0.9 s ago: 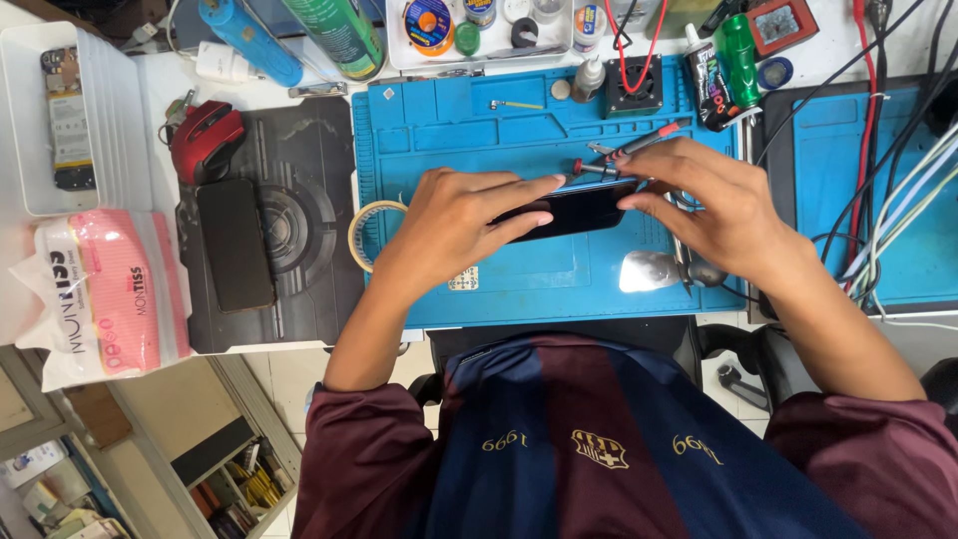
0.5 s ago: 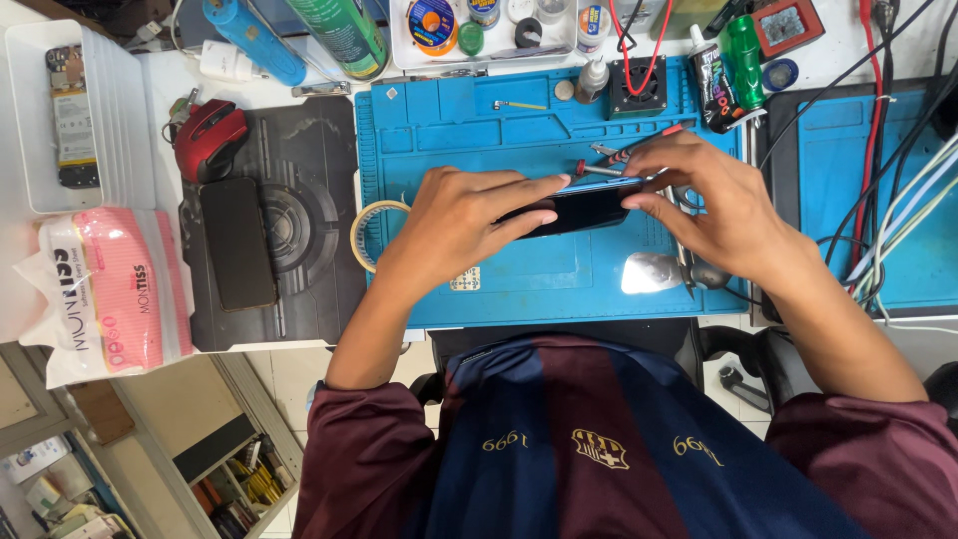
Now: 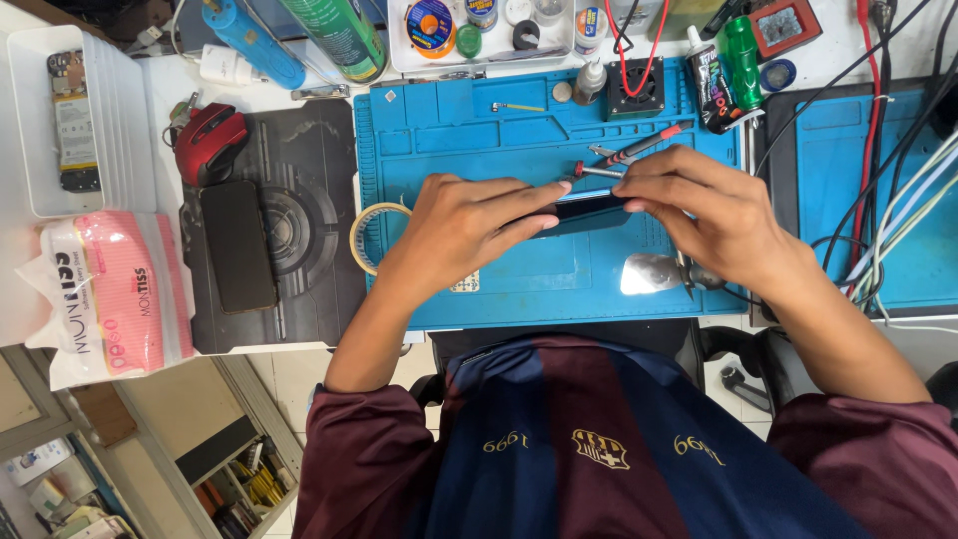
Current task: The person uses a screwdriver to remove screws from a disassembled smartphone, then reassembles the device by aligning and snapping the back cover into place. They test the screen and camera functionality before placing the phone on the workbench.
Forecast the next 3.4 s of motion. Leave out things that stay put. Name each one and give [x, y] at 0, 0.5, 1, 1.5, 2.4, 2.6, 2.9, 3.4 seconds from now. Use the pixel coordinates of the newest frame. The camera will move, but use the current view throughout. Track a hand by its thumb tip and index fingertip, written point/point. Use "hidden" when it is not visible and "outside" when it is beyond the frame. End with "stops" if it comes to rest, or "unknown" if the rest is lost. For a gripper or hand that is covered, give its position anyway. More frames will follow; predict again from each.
blue smartphone with black screen: [569, 213] [587, 206] [583, 195] [576, 198] [537, 205] [538, 224] [544, 240] [546, 251]
left hand: [554, 228]/[567, 187] [573, 216]/[580, 178] [568, 198]/[591, 162] [525, 216]/[590, 170] [504, 198]/[557, 165] [557, 210]/[538, 178] [550, 235]/[500, 186] [489, 274]/[468, 223]
right hand: [631, 205]/[621, 183] [646, 194]/[642, 171] [587, 244]/[598, 176] [570, 256]/[589, 189] [643, 221]/[646, 201] [659, 228]/[657, 212] [599, 266]/[603, 205] [565, 271]/[578, 206]

